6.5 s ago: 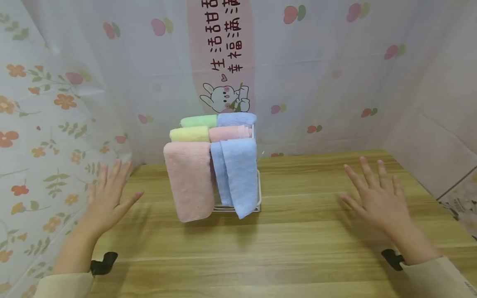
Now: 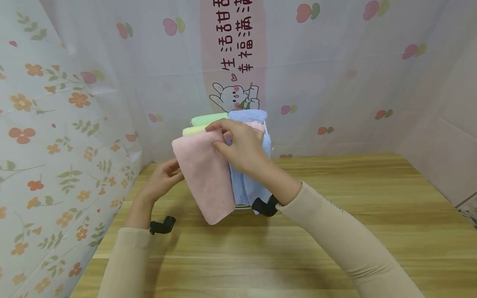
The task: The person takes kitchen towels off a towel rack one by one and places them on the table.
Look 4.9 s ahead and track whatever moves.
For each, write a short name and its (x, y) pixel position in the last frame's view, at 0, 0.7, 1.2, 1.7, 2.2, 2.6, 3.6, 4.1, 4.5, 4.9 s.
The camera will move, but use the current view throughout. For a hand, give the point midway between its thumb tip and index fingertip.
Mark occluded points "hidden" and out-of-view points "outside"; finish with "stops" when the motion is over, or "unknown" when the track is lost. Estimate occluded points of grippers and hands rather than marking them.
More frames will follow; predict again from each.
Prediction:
pink towel: (206, 174) (203, 160) (210, 149) (225, 152) (245, 145) (267, 143) (326, 168) (317, 189) (304, 188) (303, 182)
right hand: (212, 136) (214, 120) (231, 115) (251, 122) (277, 116) (304, 110) (357, 124) (333, 146) (314, 148) (314, 145)

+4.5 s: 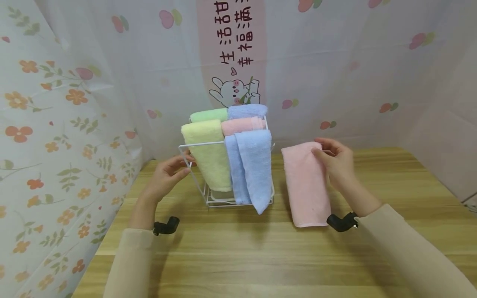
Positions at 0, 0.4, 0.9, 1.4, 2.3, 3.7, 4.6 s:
right hand: (316, 144) (316, 140) (312, 143) (311, 150) (312, 161) (315, 165) (324, 165)

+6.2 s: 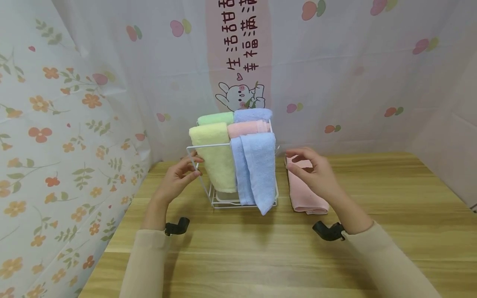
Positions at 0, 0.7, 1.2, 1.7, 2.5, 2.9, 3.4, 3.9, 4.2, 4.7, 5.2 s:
blue towel: (255, 169) (255, 169) (253, 169) (255, 169) (259, 165) (259, 159) (259, 151) (265, 140) (275, 128) (292, 125) (304, 132)
right hand: (290, 160) (270, 158) (263, 156) (267, 150) (268, 141) (269, 136) (270, 129) (286, 118) (306, 110) (324, 107) (340, 117)

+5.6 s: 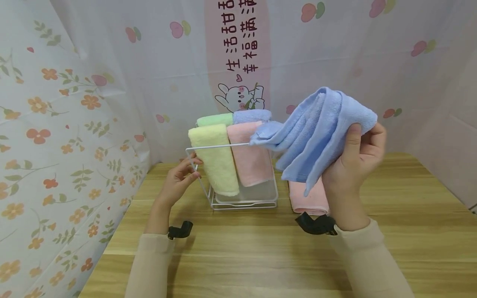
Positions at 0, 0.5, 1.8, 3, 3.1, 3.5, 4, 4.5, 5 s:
blue towel: hidden (338, 134) (342, 182) (338, 180) stops
right hand: (359, 118) (378, 117) (361, 159) (346, 158) (346, 159) (346, 163) (348, 169) (351, 172) (345, 162)

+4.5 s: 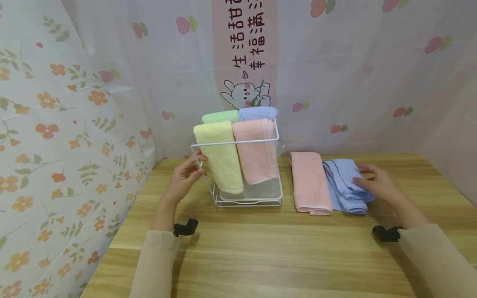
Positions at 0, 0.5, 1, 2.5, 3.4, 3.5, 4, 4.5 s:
right hand: (358, 172) (353, 162) (321, 145) (227, 126) (225, 131) (225, 130) (227, 125) (228, 123)

